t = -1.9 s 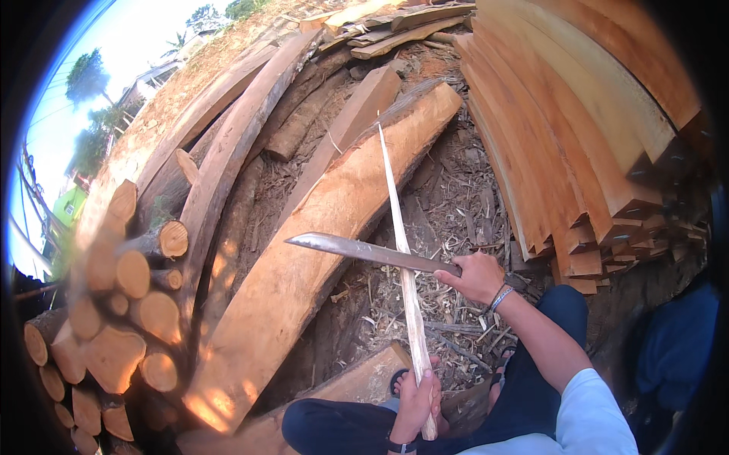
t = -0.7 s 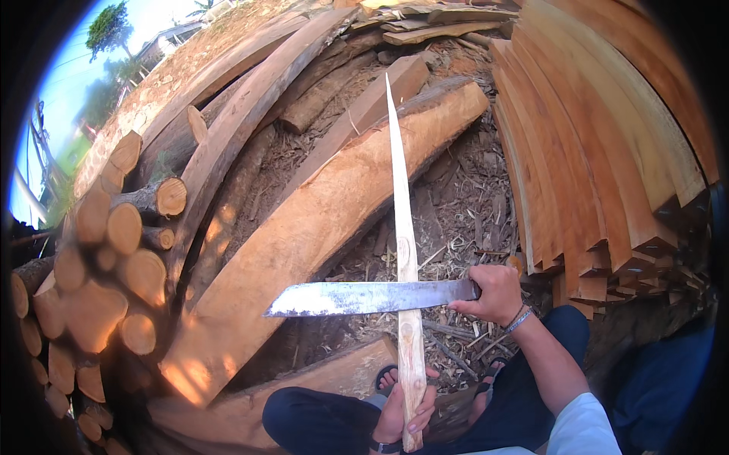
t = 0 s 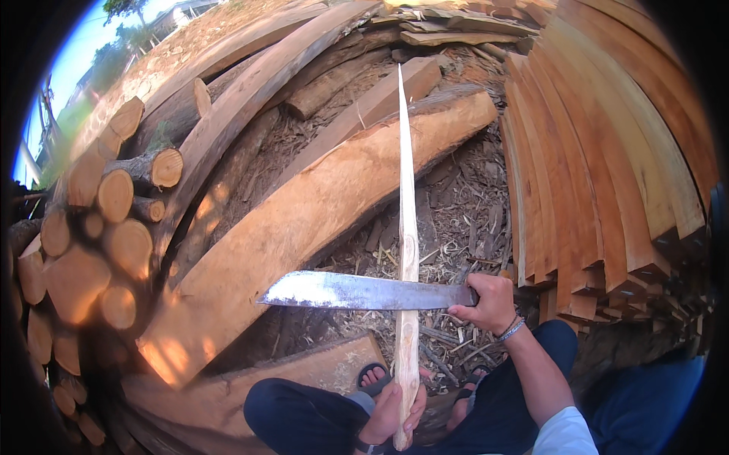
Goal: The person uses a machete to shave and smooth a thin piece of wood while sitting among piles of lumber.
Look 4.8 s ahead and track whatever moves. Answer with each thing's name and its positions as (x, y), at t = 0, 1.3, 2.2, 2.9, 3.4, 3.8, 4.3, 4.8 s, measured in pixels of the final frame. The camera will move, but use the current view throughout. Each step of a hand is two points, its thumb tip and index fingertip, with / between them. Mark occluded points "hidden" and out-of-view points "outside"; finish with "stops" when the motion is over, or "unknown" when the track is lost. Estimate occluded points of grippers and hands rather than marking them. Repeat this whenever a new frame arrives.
machete: (376, 293) (377, 297) (377, 291) (374, 293) (374, 301) (370, 300) (379, 267) (389, 255)
thin pointed wooden stick: (409, 257) (381, 257) (382, 268) (379, 272) (385, 272) (387, 277) (403, 280) (403, 272)
left hand: (395, 382)/(426, 372) (409, 373)/(386, 355) (409, 373)/(382, 353) (408, 372)/(382, 352) (411, 373)/(386, 353) (410, 376)/(389, 353) (419, 375)/(399, 353) (421, 375)/(400, 351)
right hand: (444, 311)/(476, 294) (442, 310)/(469, 297) (438, 306)/(467, 297) (431, 311)/(459, 301) (433, 312)/(458, 303) (429, 309)/(455, 298) (432, 293)/(456, 286) (442, 289)/(465, 292)

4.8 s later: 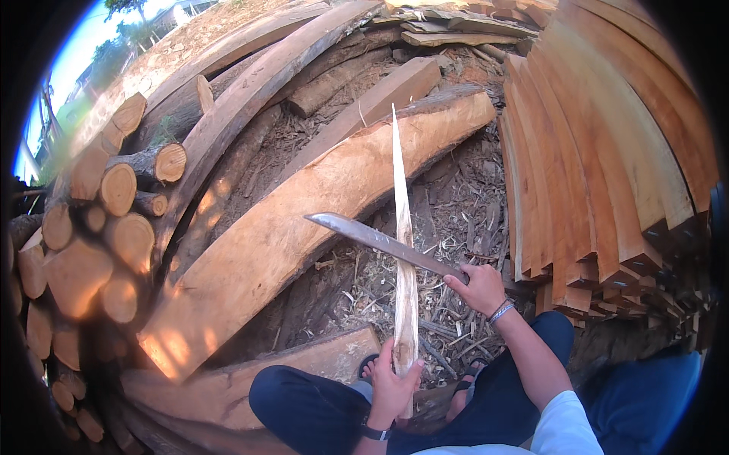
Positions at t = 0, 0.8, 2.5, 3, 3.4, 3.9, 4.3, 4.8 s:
machete: (392, 246) (397, 239) (386, 247) (391, 233) (366, 263) (321, 284) (319, 245) (317, 239)
thin pointed wooden stick: (406, 262) (408, 263) (401, 292) (413, 291) (376, 305) (312, 317) (296, 246) (301, 232)
left hand: (422, 361)/(402, 339) (424, 367)/(403, 344) (410, 360)/(394, 328) (435, 364)/(418, 334) (384, 368)/(379, 367) (160, 345)/(198, 366) (158, 304)/(190, 322) (181, 302)/(203, 314)
right hand: (442, 278)/(465, 282) (447, 269)/(469, 273) (432, 280)/(448, 302) (433, 276)/(446, 302) (420, 297)/(440, 310) (391, 325)/(413, 327) (391, 314)/(411, 312) (386, 296)/(410, 301)

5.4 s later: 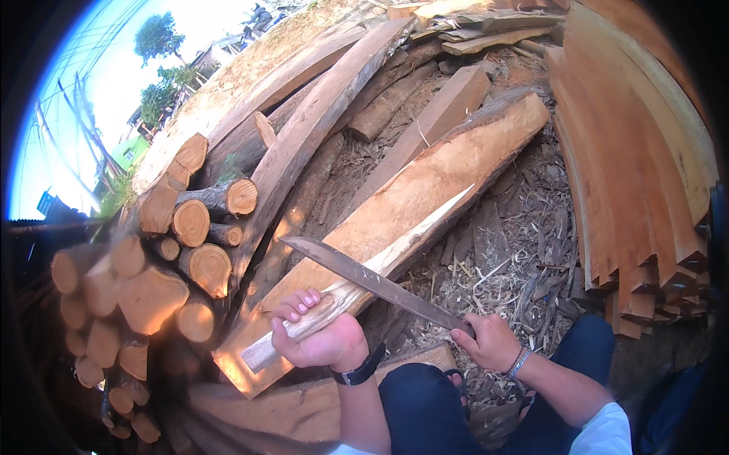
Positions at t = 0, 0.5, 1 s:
machete: (382, 286) (387, 269) (397, 258)
thin pointed wooden stick: (364, 279) (373, 265) (384, 261)
left hand: (267, 326)/(296, 324) (253, 356)/(302, 305) (306, 296)/(329, 298)
right hand: (452, 328)/(472, 335) (452, 326)/(469, 336) (450, 312)/(463, 328)

